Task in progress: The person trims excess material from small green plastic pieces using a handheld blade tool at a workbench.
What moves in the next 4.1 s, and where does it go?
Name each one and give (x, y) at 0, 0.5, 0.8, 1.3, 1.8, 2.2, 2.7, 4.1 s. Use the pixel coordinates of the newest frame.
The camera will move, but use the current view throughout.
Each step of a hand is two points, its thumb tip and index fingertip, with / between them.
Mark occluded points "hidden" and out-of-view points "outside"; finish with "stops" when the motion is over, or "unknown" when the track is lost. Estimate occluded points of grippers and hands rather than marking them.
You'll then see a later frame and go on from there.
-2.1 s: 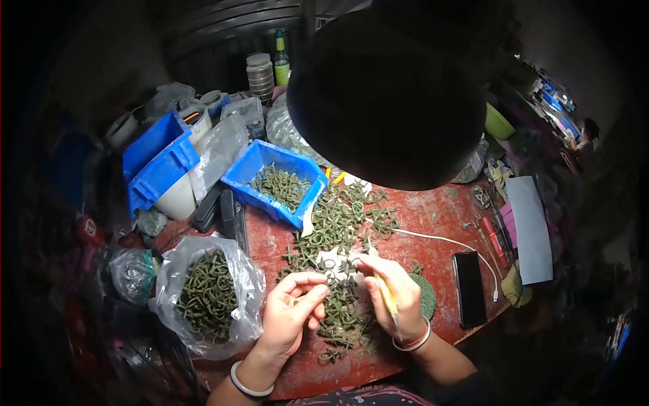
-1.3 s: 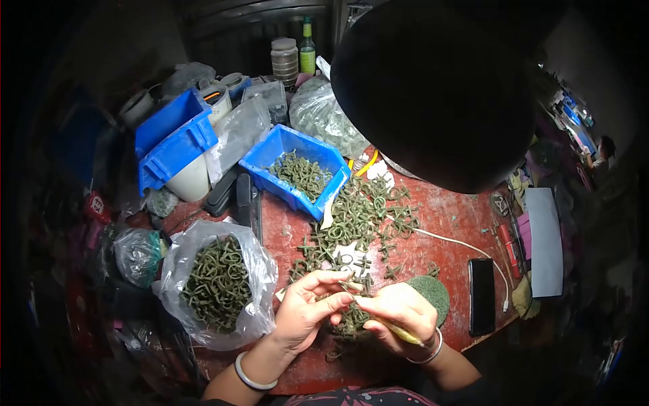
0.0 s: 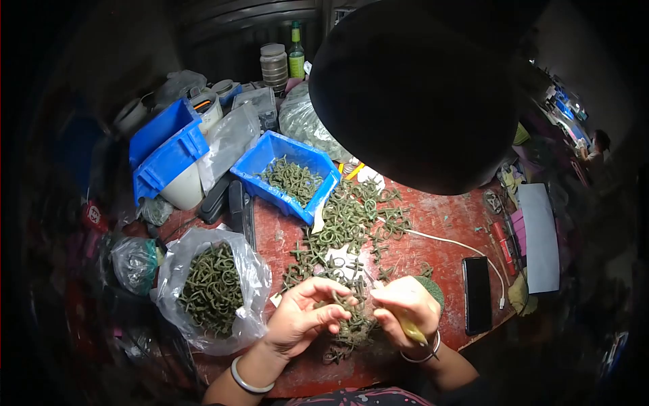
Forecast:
yellow-handled blade tool: (408, 325) (396, 335) (398, 326) (404, 321) (420, 306) (409, 314) (401, 323) (412, 314)
small green plastic ring piece: (341, 299) (335, 295) (341, 296) (345, 307) (344, 305) (348, 309) (341, 312) (347, 299)
left hand: (339, 308)/(342, 288) (326, 304)/(337, 279) (338, 311)/(342, 279) (344, 314)/(354, 292) (347, 318)/(348, 291) (347, 318)/(344, 301) (343, 315)/(343, 306) (346, 309)/(357, 288)
right hand: (367, 316)/(372, 294) (358, 328)/(363, 309) (366, 316)/(370, 297) (365, 321)/(365, 309) (380, 308)/(379, 298) (373, 312)/(374, 299) (359, 328)/(360, 311) (375, 317)/(373, 302)

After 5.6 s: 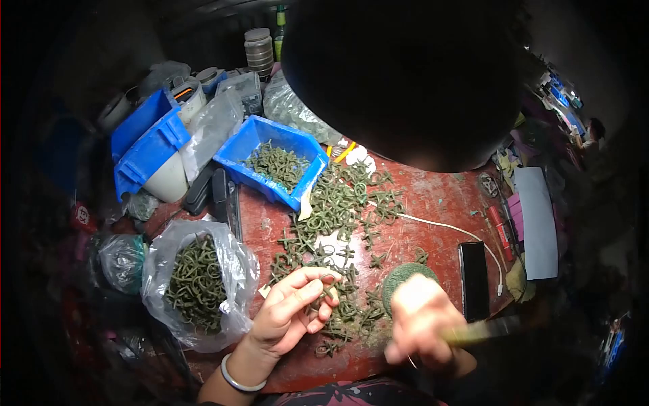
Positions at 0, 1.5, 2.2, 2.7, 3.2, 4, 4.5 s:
yellow-handled blade tool: (461, 334) (399, 305) (406, 297) (404, 303) (402, 285) (414, 263) (409, 286)
left hand: (315, 284)/(333, 276) (304, 279)/(327, 275) (305, 279)/(334, 282) (320, 288)/(339, 284) (313, 280)/(334, 283) (332, 302)/(340, 278) (339, 307)/(339, 283)
right hand: (424, 354)/(395, 349) (354, 306)/(354, 290) (361, 315)/(359, 297) (359, 311)/(357, 298) (367, 293)/(362, 288) (392, 272)/(383, 259) (367, 302)/(366, 288)

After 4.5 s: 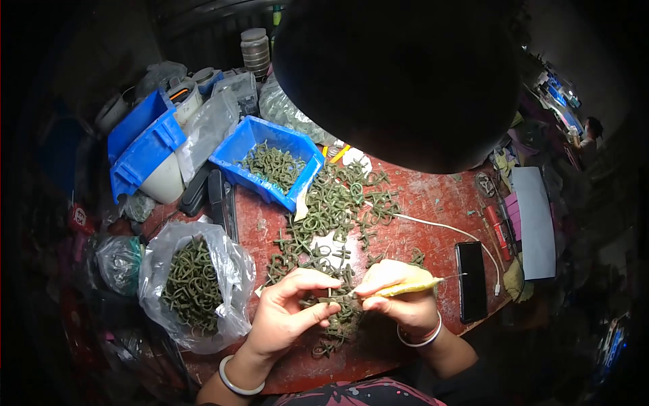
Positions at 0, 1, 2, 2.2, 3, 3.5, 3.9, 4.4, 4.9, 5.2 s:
yellow-handled blade tool: (405, 287) (395, 298) (380, 296) (386, 294) (402, 280) (405, 266) (390, 304) (406, 291) (405, 271) (401, 278)
small green plastic ring piece: (330, 295) (330, 299) (331, 292) (339, 294) (345, 306) (342, 308) (327, 289) (327, 289) (329, 296) (331, 295)
left hand: (334, 309)/(335, 284) (331, 309)/(327, 284) (332, 301)/(332, 278) (328, 298)/(330, 287) (338, 311)/(346, 311) (329, 300)/(341, 293) (308, 287)/(331, 271) (309, 286)/(331, 274) (313, 294)/(335, 281) (321, 297)/(336, 278)
right hand: (363, 304)/(361, 289) (358, 306)/(351, 297) (347, 295)/(347, 285) (352, 291)/(350, 273) (380, 282)/(366, 280) (391, 265)/(381, 260) (350, 300)/(347, 285) (363, 299)/(362, 285) (378, 282)/(370, 273) (374, 291)/(366, 283)

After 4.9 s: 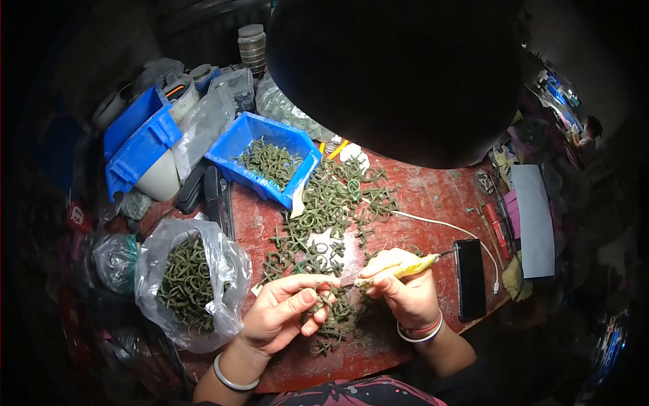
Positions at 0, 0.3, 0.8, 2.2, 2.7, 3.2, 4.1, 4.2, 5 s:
yellow-handled blade tool: (403, 270) (399, 277) (400, 295) (405, 277) (402, 286) (400, 293) (404, 287) (405, 282) (405, 289)
left hand: (309, 293)/(331, 279) (317, 296)/(333, 276) (323, 297)/(335, 278) (333, 304)/(342, 287) (305, 281)/(326, 272) (299, 280)/(325, 278) (309, 289)/(330, 275) (317, 293)/(332, 276) (329, 304)/(328, 279)
right hand: (375, 280)/(367, 271) (371, 289)/(363, 282) (355, 311)/(353, 298) (375, 284)/(367, 286) (367, 288)/(364, 277) (355, 294)/(357, 279) (369, 291)/(365, 285) (365, 290)/(362, 284) (360, 299)/(360, 286)

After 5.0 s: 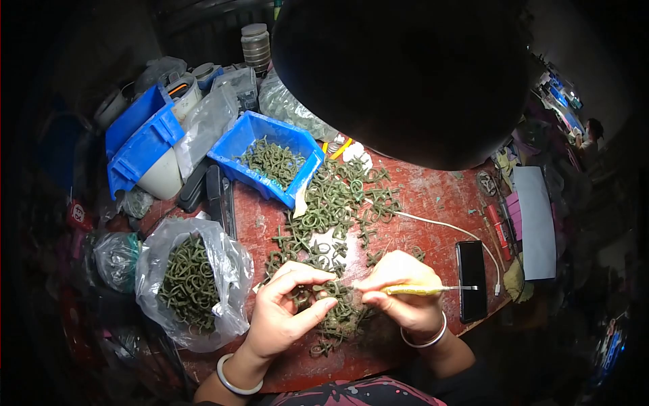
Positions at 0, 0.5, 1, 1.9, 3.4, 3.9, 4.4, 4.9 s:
yellow-handled blade tool: (408, 290) (413, 292) (402, 300) (405, 294) (405, 296) (397, 315) (408, 290) (409, 289)
left hand: (332, 304)/(331, 279) (324, 301)/(323, 273) (321, 299)/(318, 270) (332, 305)/(331, 277) (327, 308)/(328, 277) (325, 298)/(323, 271) (326, 300)/(323, 276) (330, 307)/(331, 283)
right hand: (362, 300)/(363, 287) (374, 294)/(371, 282) (365, 302)/(363, 286) (364, 296)/(364, 289) (369, 306)/(360, 292) (350, 318)/(347, 297) (375, 299)/(368, 287) (369, 284)/(370, 269)

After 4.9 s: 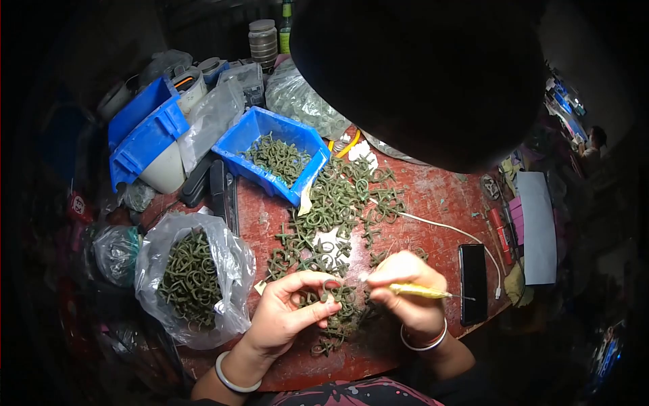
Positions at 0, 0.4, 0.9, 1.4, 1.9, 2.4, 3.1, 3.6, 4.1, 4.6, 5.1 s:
yellow-handled blade tool: (414, 290) (387, 299) (406, 278) (413, 294) (418, 275) (415, 267) (404, 288) (416, 275) (414, 264) (409, 289) (411, 286)
small green plastic ring piece: (329, 293) (341, 299) (333, 291) (327, 286) (345, 304) (347, 308) (334, 288) (332, 283) (349, 303) (340, 296) (342, 299)
left hand: (334, 307)/(335, 282) (343, 315)/(338, 286) (331, 306)/(330, 279) (330, 300)/(328, 272) (346, 315)/(356, 292) (347, 321)/(360, 297) (335, 302)/(335, 272) (332, 296)/(331, 268) (346, 318)/(356, 292) (338, 308)/(344, 285) (338, 311)/(347, 289)
right hand: (374, 285)/(375, 270) (351, 301)/(351, 287) (386, 285)/(372, 265) (369, 290)/(375, 272) (383, 279)/(378, 279) (387, 274)/(381, 280) (362, 300)/(357, 292) (393, 278)/(383, 274) (392, 269)/(379, 271) (370, 302)/(365, 294) (375, 304)/(368, 296)

